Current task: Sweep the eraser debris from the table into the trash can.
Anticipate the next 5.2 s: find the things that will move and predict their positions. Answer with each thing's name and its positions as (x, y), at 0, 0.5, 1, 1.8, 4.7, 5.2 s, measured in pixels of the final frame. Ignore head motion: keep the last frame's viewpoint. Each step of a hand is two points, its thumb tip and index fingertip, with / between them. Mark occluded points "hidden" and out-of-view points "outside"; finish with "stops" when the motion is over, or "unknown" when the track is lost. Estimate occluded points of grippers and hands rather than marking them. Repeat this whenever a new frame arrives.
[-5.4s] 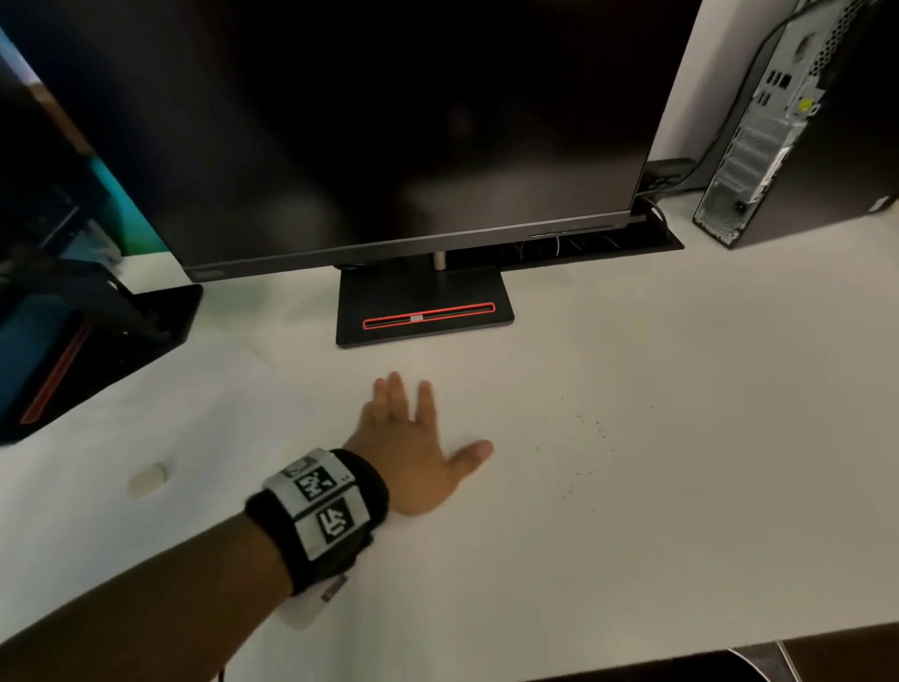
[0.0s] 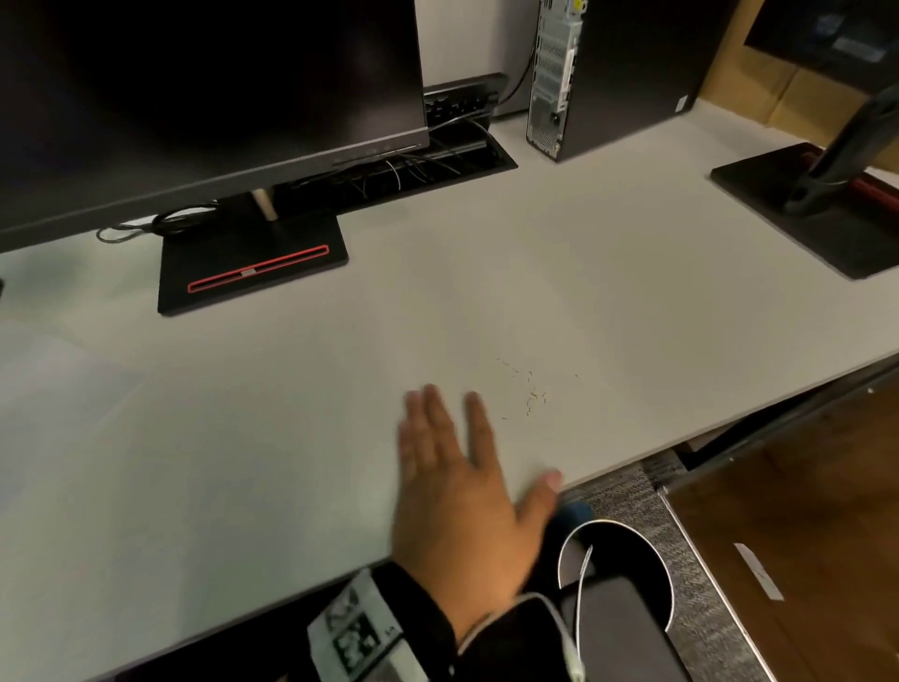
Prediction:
dark eraser debris: (531, 394) (531, 394) (540, 400) (563, 417) stops

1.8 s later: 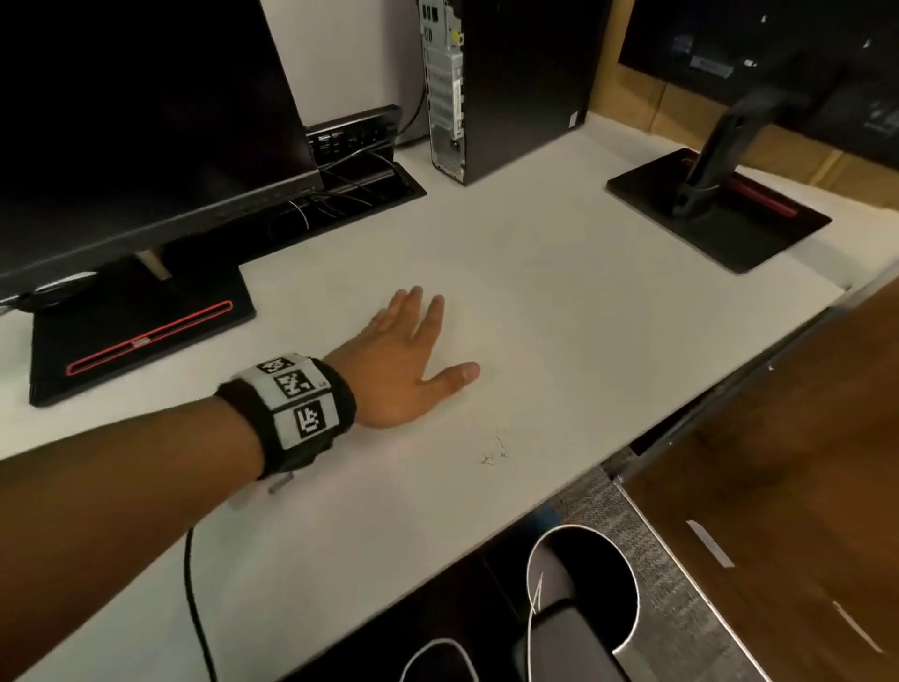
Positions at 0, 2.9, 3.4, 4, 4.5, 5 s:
round black trash can with a light rim: (583, 584) (583, 584) (582, 567) (594, 518) (618, 538) (636, 535)

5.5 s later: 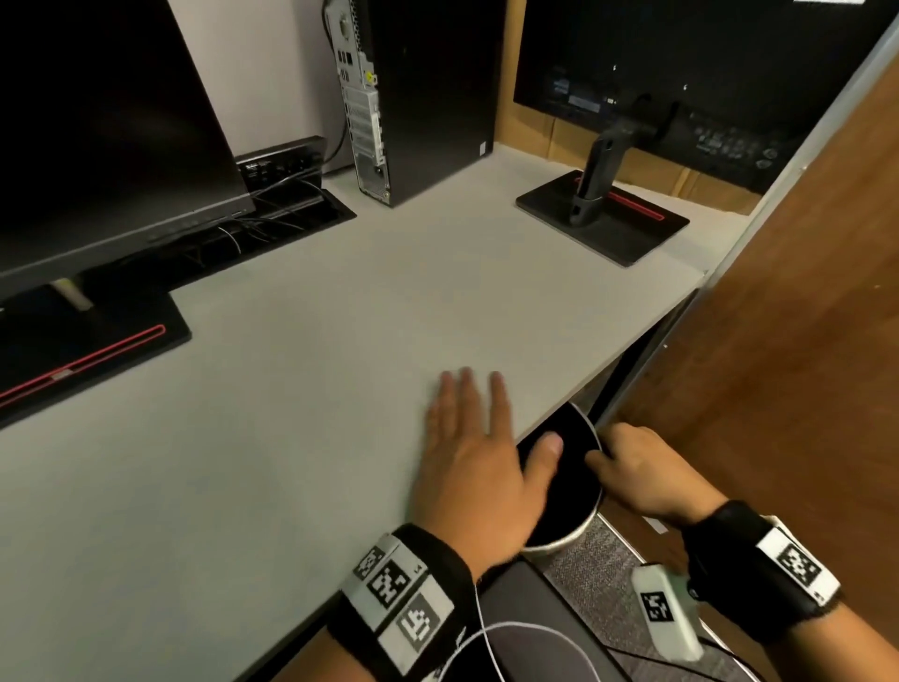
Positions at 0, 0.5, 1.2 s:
round black trash can with a light rim: (563, 482) (582, 441) (576, 476)
left hand: (552, 442)/(496, 373) (596, 455)/(548, 390) (569, 419)/(506, 359)

